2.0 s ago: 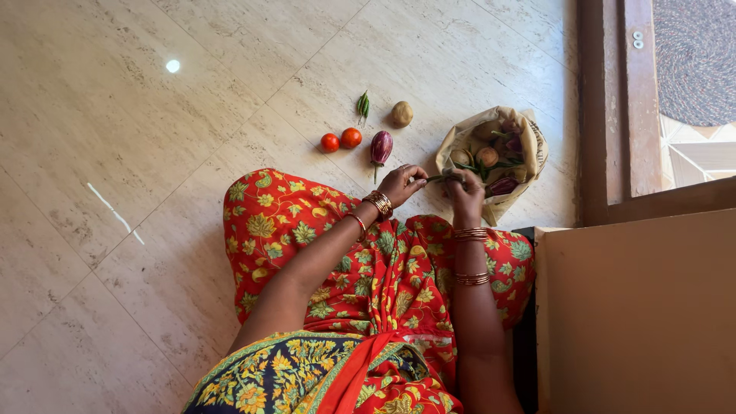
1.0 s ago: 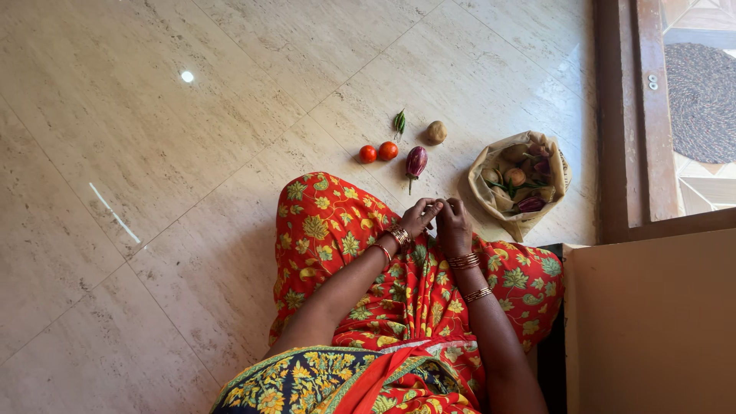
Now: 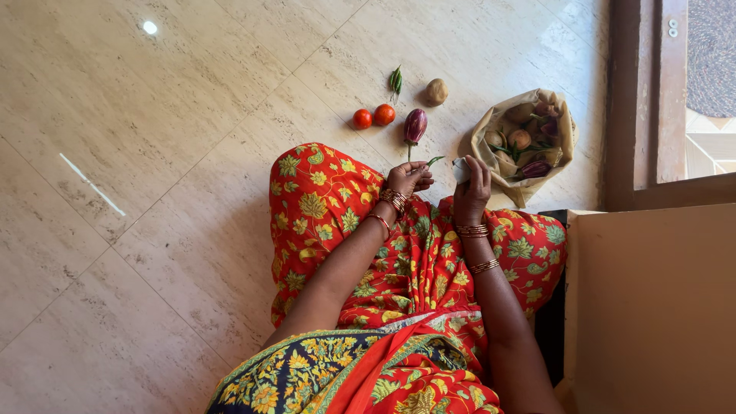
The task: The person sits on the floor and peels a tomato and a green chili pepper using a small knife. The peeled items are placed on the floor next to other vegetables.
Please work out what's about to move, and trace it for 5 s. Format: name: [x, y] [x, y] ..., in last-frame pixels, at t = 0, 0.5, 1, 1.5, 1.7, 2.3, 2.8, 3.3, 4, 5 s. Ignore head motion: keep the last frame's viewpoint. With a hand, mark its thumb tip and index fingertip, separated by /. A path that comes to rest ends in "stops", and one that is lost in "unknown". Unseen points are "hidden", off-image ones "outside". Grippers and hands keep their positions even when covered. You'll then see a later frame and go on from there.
green chili pepper: [434, 161] [446, 166] [432, 163] [435, 168] [432, 161] [434, 161] [428, 163] [440, 174] hidden [436, 177]
small white wiping cloth: [460, 170] [434, 177] [430, 177] [445, 171] [469, 167] [437, 173] [427, 185] [452, 169] [440, 176] [449, 175]
left hand: [425, 168]/[427, 164] [433, 178]/[437, 173] [424, 171]/[427, 165] [428, 176]/[430, 174] [427, 171]/[428, 169] [425, 174]/[430, 169] [422, 172]/[426, 161] [430, 180]/[435, 177] stops
right hand: [466, 179]/[466, 158] [446, 180]/[439, 168] [439, 180]/[436, 167] [449, 176]/[446, 163] [468, 171]/[469, 160] [438, 178]/[438, 161] [434, 189]/[429, 173] [456, 178]/[454, 159] [445, 182]/[444, 165] [453, 179]/[452, 163]

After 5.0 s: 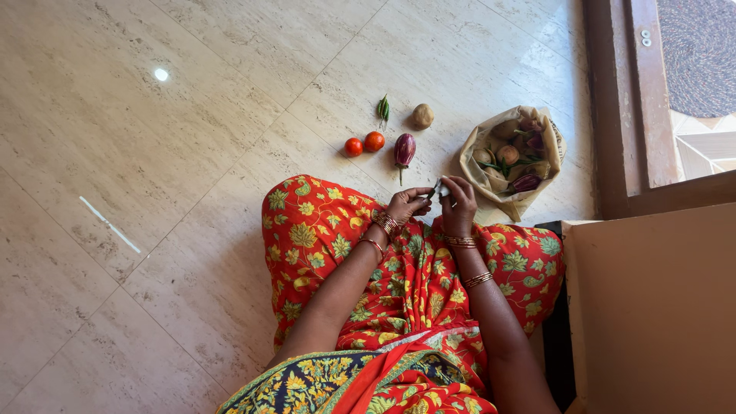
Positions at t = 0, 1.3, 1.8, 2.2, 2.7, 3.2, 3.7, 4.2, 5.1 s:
green chili pepper: [432, 192] [427, 181] [434, 187] [431, 180] [430, 182] [429, 181] [433, 186] [408, 145] [380, 109]
small white wiping cloth: [443, 190] [417, 200] [447, 182] [420, 198] [448, 183] [424, 195] [454, 179] [453, 176] [456, 163]
left hand: [426, 199]/[430, 190] [422, 193]/[426, 181] [426, 196]/[431, 189] [424, 194]/[427, 186] [426, 194]/[428, 185] [422, 189]/[427, 182] [426, 195]/[431, 187] [404, 156]/[402, 147] [379, 118]/[375, 112]
right hand: [448, 194]/[445, 178] [421, 208]/[420, 193] [448, 187]/[449, 175] [425, 204]/[423, 190] [451, 187]/[450, 175] [431, 199]/[428, 185] [457, 185]/[457, 172] [457, 182]/[456, 168] [459, 170]/[459, 157]

